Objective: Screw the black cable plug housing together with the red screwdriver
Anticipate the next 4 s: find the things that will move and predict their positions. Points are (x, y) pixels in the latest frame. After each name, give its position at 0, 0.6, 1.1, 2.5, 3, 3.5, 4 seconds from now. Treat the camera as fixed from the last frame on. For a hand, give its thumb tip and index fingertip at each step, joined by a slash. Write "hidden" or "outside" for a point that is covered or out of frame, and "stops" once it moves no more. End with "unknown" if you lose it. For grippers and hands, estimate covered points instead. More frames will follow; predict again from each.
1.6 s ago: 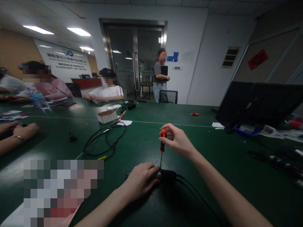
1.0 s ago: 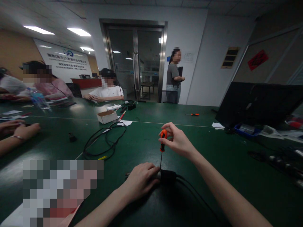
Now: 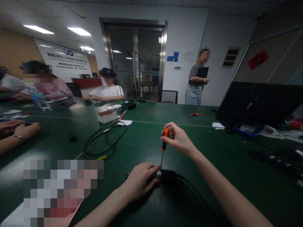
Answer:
red and black screwdriver: (165, 141) (167, 138) (169, 138) (217, 204) outside hidden hidden
black and silver corded cylindrical tool: (159, 175) (158, 174) (157, 174) (193, 216) hidden hidden hidden
left hand: (157, 180)/(161, 170) (157, 180)/(158, 172) (158, 180)/(156, 174) (159, 173)/(159, 169) (157, 174)/(158, 169) stops
right hand: (161, 138)/(164, 131) (164, 134)/(167, 128) (168, 134)/(169, 130) (214, 208)/(207, 197) unknown

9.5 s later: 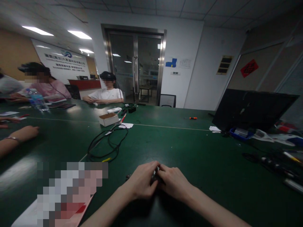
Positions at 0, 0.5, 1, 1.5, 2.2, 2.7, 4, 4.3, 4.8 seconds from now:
red and black screwdriver: hidden (173, 157) (177, 154) (169, 157) (167, 161) stops
left hand: (156, 182)/(161, 174) (157, 181)/(160, 173) (159, 181)/(163, 177) (161, 180)/(163, 180) (161, 180)/(162, 181) (159, 186)/(162, 183) stops
right hand: (160, 183)/(157, 178) (170, 163)/(163, 154) (172, 158)/(174, 150) (164, 163)/(166, 154) (161, 166)/(161, 158) (166, 165)/(160, 159) (165, 164)/(162, 159) (167, 164)/(160, 156) (167, 163)/(161, 156)

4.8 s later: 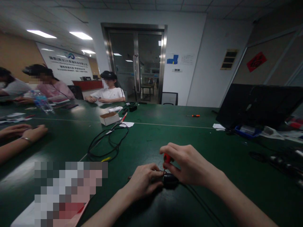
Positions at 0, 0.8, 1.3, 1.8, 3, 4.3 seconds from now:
right hand: (166, 163)/(160, 156) (162, 165)/(164, 161) (164, 164)/(163, 160) (168, 165)/(162, 161) (165, 166)/(167, 163) (163, 169)/(169, 164)

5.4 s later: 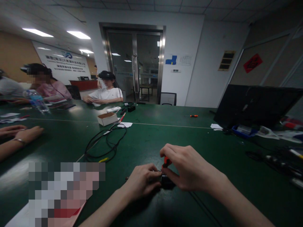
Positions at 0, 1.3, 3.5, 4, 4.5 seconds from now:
red and black screwdriver: (166, 162) (166, 165) hidden hidden (190, 196)
left hand: (160, 184)/(160, 184) (161, 184)/(163, 182) (159, 185)/(165, 176) stops

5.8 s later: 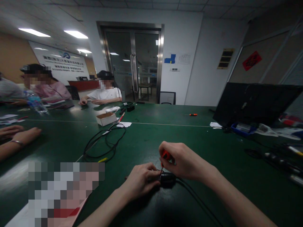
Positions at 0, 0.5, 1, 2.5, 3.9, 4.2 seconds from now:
red and black screwdriver: (166, 156) (165, 157) (164, 161) (164, 167) (164, 168) (166, 169)
left hand: (159, 183)/(163, 179) (159, 183)/(162, 180) (160, 182)/(162, 181) (159, 178)/(158, 186) stops
right hand: (164, 160)/(162, 159) (161, 160)/(160, 157) (165, 165)/(159, 161) (166, 172)/(162, 169) (166, 169)/(162, 168) (160, 171)/(166, 170)

